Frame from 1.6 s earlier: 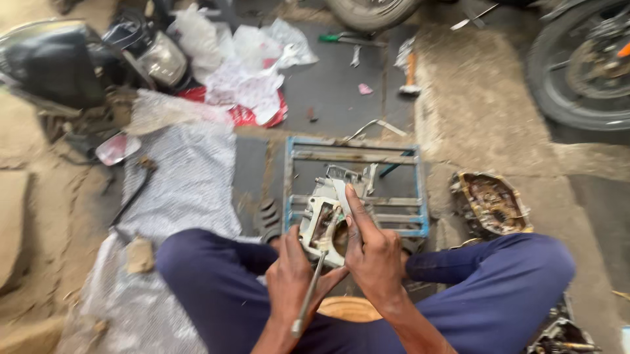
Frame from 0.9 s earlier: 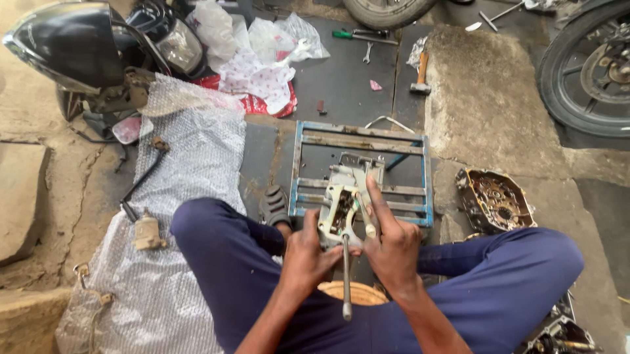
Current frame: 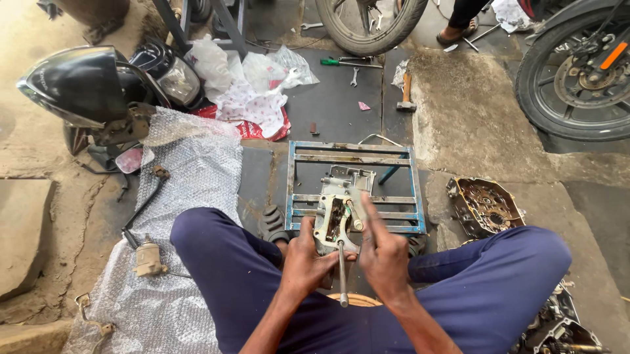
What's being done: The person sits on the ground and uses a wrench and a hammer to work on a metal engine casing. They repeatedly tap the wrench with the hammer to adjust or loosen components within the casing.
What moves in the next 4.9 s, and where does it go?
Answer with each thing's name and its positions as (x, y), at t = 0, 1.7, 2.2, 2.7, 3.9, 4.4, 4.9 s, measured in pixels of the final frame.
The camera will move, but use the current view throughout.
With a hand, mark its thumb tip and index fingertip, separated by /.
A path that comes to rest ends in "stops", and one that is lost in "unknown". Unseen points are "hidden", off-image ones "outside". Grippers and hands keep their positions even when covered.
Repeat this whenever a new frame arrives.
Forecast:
silver engine casing half with long studs: (340, 216) hidden hidden (327, 204) (332, 188) (320, 205) (324, 201)
flat metal scraper blade: (357, 206) hidden hidden hidden (393, 212) stops

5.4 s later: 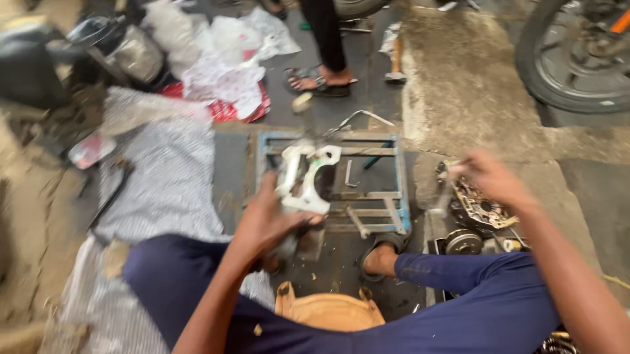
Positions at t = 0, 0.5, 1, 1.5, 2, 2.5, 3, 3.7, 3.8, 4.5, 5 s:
silver engine casing half with long studs: (303, 192) (315, 185) stops
long silver wrench: (443, 190) (415, 269) (331, 197) (322, 213) (343, 204) (347, 202) (357, 174) (362, 208) (372, 207) (357, 185) (360, 185)
left hand: (319, 217)/(286, 181) (330, 206)/(295, 176) stops
right hand: (457, 169)/(459, 167) (420, 232)/(403, 223) (377, 172)/(384, 174) (388, 181)/(393, 183) (393, 180)/(400, 180) (392, 175)/(401, 178) (407, 156)/(406, 158) (415, 181)/(420, 183) (421, 184)/(418, 186) (399, 159)/(403, 165) (396, 160)/(400, 159)

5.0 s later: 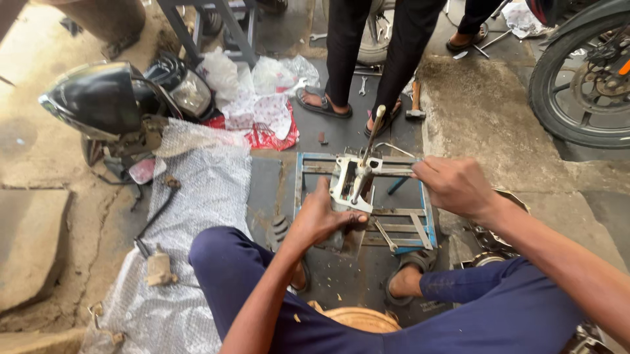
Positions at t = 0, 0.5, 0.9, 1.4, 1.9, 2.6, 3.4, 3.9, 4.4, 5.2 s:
long silver wrench: (402, 168) (406, 169) (402, 164) (407, 165) (409, 164) (408, 166) (408, 164) (438, 191) (432, 162) (417, 162)
right hand: (422, 172)/(426, 171) (434, 168)/(435, 171) (441, 157)/(441, 165) (443, 160)/(446, 166) (418, 173)/(433, 178) (416, 175)/(428, 178) (434, 165)/(436, 170) (435, 192)/(427, 203) (419, 167)/(422, 165) (408, 227)/(418, 222)

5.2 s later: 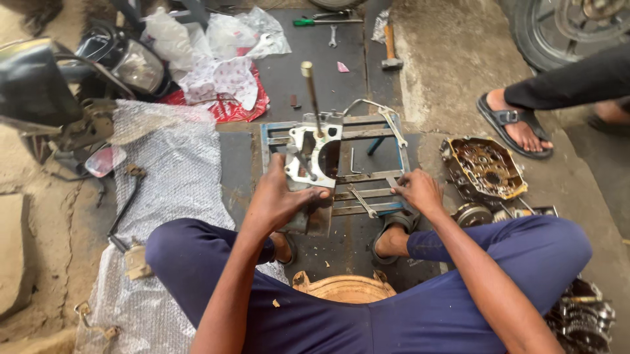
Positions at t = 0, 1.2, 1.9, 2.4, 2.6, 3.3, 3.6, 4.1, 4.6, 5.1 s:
silver engine casing half with long studs: (312, 167) (324, 162) (324, 163) (323, 161) (326, 162) (323, 160) (326, 163) stops
flat metal scraper blade: (398, 191) (323, 118) (330, 120) (334, 113) (327, 117) (328, 118) (330, 118) (332, 127) (333, 119) (328, 119)
left hand: (329, 194)/(295, 165) (340, 186)/(303, 159) (343, 190)/(304, 166) stops
right hand: (388, 187)/(398, 181) (345, 129)/(343, 106) (354, 135)/(348, 108) (350, 127)/(347, 103) (348, 128)/(345, 104) (351, 130)/(346, 104) (349, 130)/(347, 103) (355, 142)/(351, 111) (351, 136)/(348, 109) (354, 133)/(348, 103)

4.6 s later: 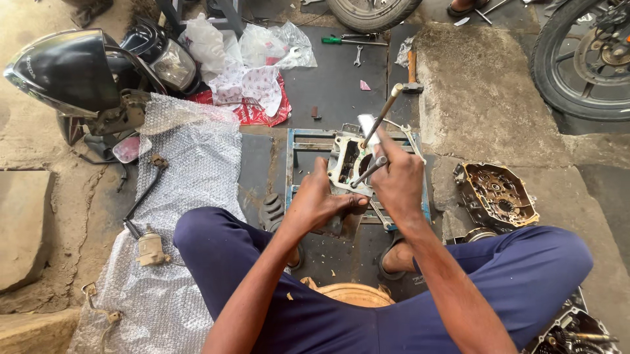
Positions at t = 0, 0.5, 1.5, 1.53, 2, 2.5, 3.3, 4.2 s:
flat metal scraper blade: (371, 132) (371, 131) (371, 129) (370, 129) (367, 138) (370, 132) (371, 134) (376, 170)
right hand: (378, 150)/(377, 125) (381, 148)/(379, 120) (375, 146)/(376, 122) (376, 145)/(376, 121) (382, 155)/(377, 126) (380, 153)/(376, 125) (381, 156)/(381, 131) (389, 180)/(380, 161)

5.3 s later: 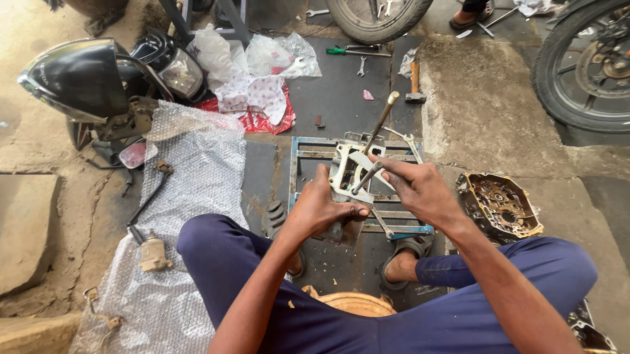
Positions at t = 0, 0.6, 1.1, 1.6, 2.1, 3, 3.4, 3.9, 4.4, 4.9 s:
flat metal scraper blade: (369, 165) (369, 167) (369, 165) (352, 182) (368, 173) (381, 180) (377, 179) (376, 169) (371, 177) (374, 173)
left hand: (367, 212)/(333, 182) (368, 213)/(334, 182) (369, 213)/(334, 182) (366, 213)/(332, 181) (366, 213)/(331, 182) (342, 180)/(329, 188) (348, 177)/(330, 185) (340, 173)/(327, 185) stops
right hand: (383, 177)/(370, 159) (385, 178)/(373, 159) (385, 179)/(371, 162) (379, 183)/(367, 170) (385, 187)/(387, 182) (388, 190)/(385, 173) (383, 183)/(377, 164) (382, 182)/(375, 159) (385, 184)/(370, 162) (389, 183)/(369, 164)

